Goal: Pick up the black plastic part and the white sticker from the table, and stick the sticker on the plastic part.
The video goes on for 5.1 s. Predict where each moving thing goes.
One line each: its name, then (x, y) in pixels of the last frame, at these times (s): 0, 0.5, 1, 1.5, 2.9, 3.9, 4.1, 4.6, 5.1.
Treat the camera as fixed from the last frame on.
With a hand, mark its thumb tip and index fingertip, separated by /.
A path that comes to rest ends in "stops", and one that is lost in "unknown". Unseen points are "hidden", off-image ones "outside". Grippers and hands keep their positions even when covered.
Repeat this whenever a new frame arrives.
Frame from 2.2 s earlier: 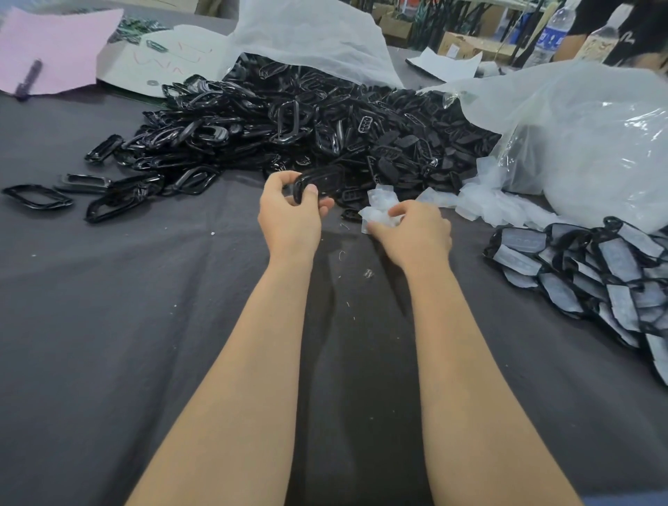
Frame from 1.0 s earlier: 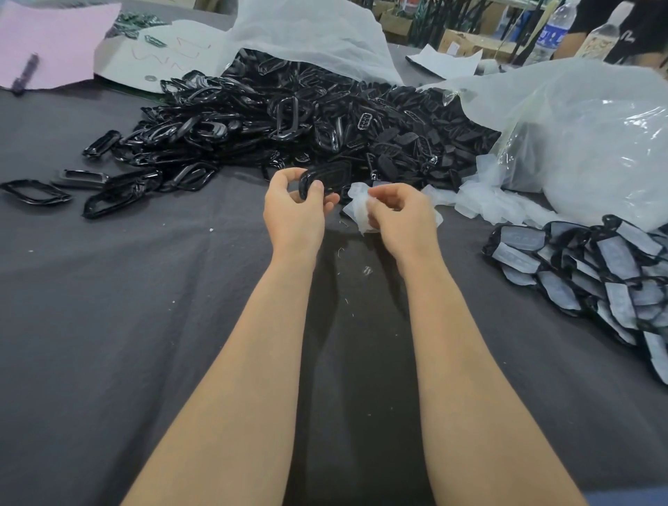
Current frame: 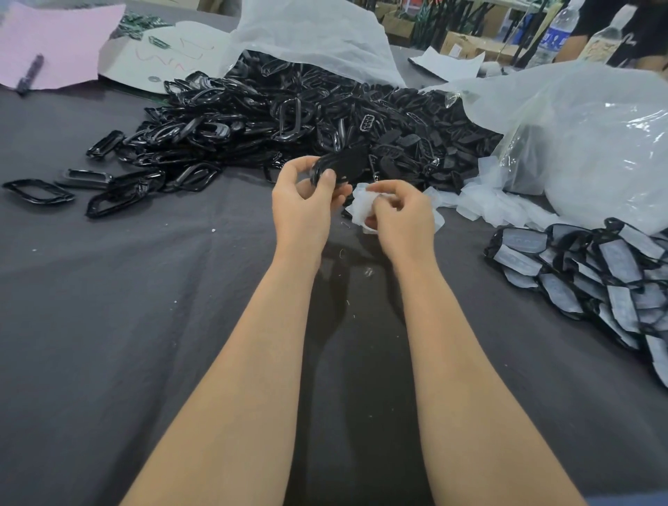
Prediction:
black plastic part: (340, 167) (370, 162) (324, 168) (333, 178) (355, 178) (369, 180) (372, 178) (373, 184) (362, 183)
white translucent sticker: (365, 204) (362, 208) (367, 197) (385, 188) (363, 179) (370, 180) (371, 178) (374, 182) (362, 181)
left hand: (326, 174)/(323, 163) (357, 171)/(356, 157) (313, 176)/(309, 168) (322, 182)/(318, 169) (342, 184)/(348, 167) (364, 183)/(359, 171) (365, 182)/(359, 171) (364, 179)/(362, 175) (353, 191)/(349, 176)
right hand: (382, 201)/(365, 187) (360, 199)/(360, 191) (377, 200)/(374, 185) (395, 192)/(399, 179) (378, 173)/(377, 173) (388, 173)/(393, 171) (386, 172)/(393, 168) (388, 176)/(387, 180) (375, 182)/(372, 182)

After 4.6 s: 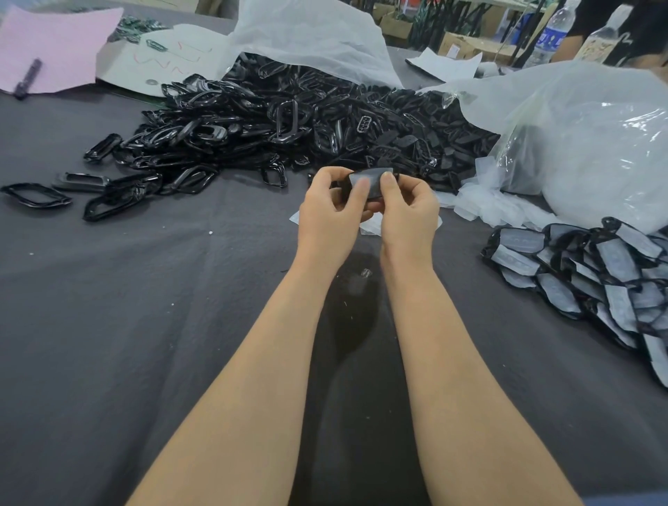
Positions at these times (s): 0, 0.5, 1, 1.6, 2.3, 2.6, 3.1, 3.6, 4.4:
black plastic part: (369, 185) (359, 184) (357, 188) (361, 191) (355, 189) (354, 190) (357, 188) (360, 189) (352, 194)
white translucent sticker: (371, 183) (359, 182) (358, 186) (361, 189) (356, 188) (355, 188) (357, 186) (360, 186) (351, 191)
left hand: (361, 180)/(358, 177) (349, 192)/(346, 177) (348, 193)/(347, 182) (351, 195)/(349, 187) (346, 189)/(348, 181) (348, 194)/(348, 184) (352, 199)/(351, 181) (361, 190)/(354, 180) (355, 194)/(360, 188)
right hand: (384, 177)/(383, 180) (372, 183)/(369, 183) (362, 189)/(364, 184) (374, 184)/(365, 189) (372, 186)/(369, 181) (372, 188)/(369, 181) (368, 190)/(370, 183) (369, 188)/(365, 188) (368, 185)/(358, 182)

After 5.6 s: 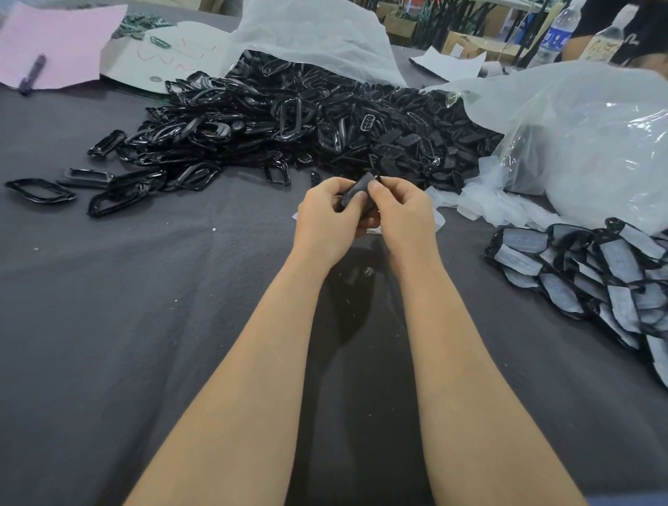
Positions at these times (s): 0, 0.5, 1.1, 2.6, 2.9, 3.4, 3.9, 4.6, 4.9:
left hand: (361, 194)/(369, 189) (348, 189)/(356, 186) (356, 182)/(358, 185) (355, 196)/(367, 188) (356, 198)/(367, 190) (353, 192)/(359, 188) (353, 194)/(359, 189) (360, 199)/(369, 194) (362, 199)/(377, 196)
right hand: (371, 185)/(363, 183) (382, 180)/(378, 169) (364, 180)/(370, 180) (366, 192)/(367, 189) (370, 191)/(370, 190) (372, 188)/(365, 184) (370, 186)/(365, 183) (370, 186)/(368, 186) (372, 188)/(373, 188)

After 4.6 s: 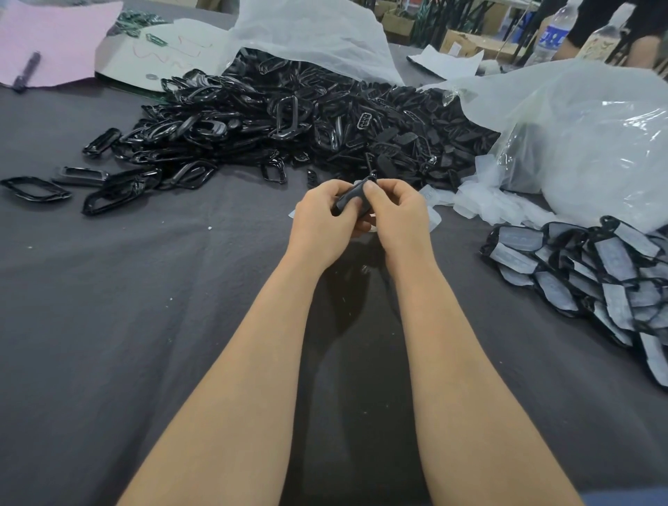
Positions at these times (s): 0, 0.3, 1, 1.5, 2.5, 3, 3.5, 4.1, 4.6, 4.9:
left hand: (356, 198)/(364, 192) (358, 197)/(373, 194) (349, 200)/(352, 192) (344, 197)/(343, 179) (339, 190)/(339, 175) (328, 186)/(340, 183) (326, 191)/(334, 183) (334, 194)/(336, 177) (336, 199)/(348, 183) (339, 197)/(347, 183)
right hand: (366, 184)/(364, 185) (368, 187)/(368, 186) (378, 187)/(372, 186) (362, 193)/(361, 190) (362, 192)/(363, 191) (354, 194)/(354, 192) (349, 193)/(349, 190) (358, 195)/(353, 195) (365, 195)/(370, 188) (364, 193)/(366, 190)

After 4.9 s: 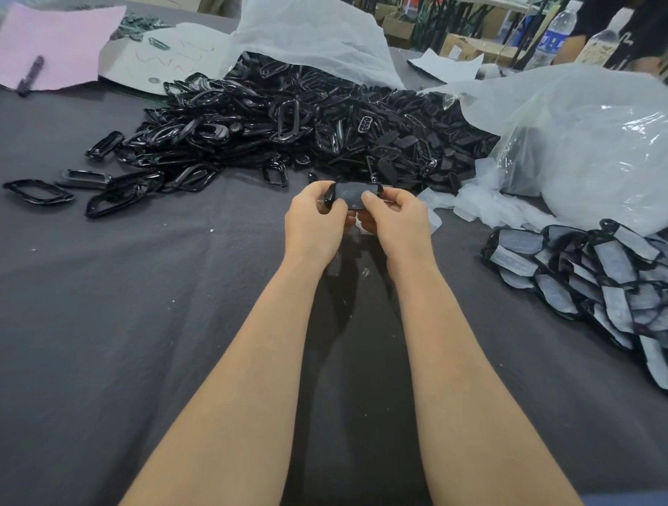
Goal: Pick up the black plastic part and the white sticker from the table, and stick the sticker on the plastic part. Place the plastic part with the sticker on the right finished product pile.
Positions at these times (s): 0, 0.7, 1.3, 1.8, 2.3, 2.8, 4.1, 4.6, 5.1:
black plastic part: (353, 195) (352, 199) (511, 246) (533, 267) (529, 278) stops
white translucent sticker: (354, 195) (353, 198) (512, 245) (535, 267) (529, 277) stops
left hand: (341, 200)/(348, 187) (340, 198)/(340, 183) (500, 240)/(491, 224) (518, 253)/(507, 233) (391, 182)/(397, 172) (232, 176)/(236, 161) (260, 169)/(268, 165) (264, 175)/(276, 171) (269, 181)/(274, 159)
right hand: (365, 196)/(367, 193) (368, 196)/(370, 191) (533, 248)/(531, 245) (563, 274)/(568, 261) (410, 198)/(405, 195) (256, 178)/(263, 175) (345, 173)/(336, 158) (339, 187)/(336, 173) (346, 177)/(338, 152)

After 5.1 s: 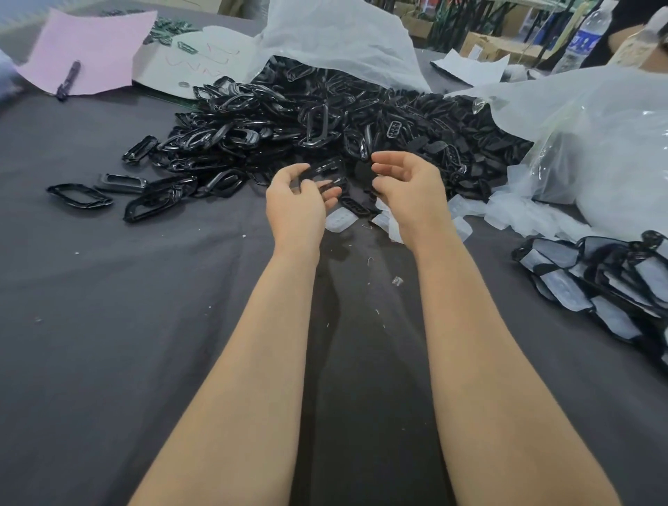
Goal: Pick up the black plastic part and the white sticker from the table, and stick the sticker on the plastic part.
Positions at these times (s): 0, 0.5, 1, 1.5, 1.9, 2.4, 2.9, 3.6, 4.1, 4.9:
black plastic oval frame: (318, 174) (361, 192) (379, 197) (375, 196) (375, 198) (377, 201) (340, 183) (355, 186) (364, 190) (371, 188)
small black plastic insert: (364, 174) (378, 196) (388, 205) (380, 199) (381, 199) (380, 202) (345, 181) (359, 184) (368, 189) (370, 187)
white translucent sticker: hidden hidden hidden hidden hidden hidden (402, 222) (415, 192) (430, 171) (396, 183)
left hand: (301, 187)/(306, 165) (345, 196)/(354, 180) (372, 195)/(385, 184) (368, 191)/(372, 184) (368, 195)/(369, 185) (363, 198)/(367, 187) (327, 186)/(327, 178) (342, 188)/(342, 178) (351, 191)/(351, 180) (357, 192)/(364, 178)
right hand: (378, 184)/(370, 159) (386, 202)/(378, 181) (398, 197)/(400, 193) (388, 196)/(385, 197) (390, 196)/(390, 195) (392, 196)/(396, 193) (396, 228)/(411, 217) (426, 195)/(429, 194) (426, 183)/(427, 184) (410, 178)/(416, 176)

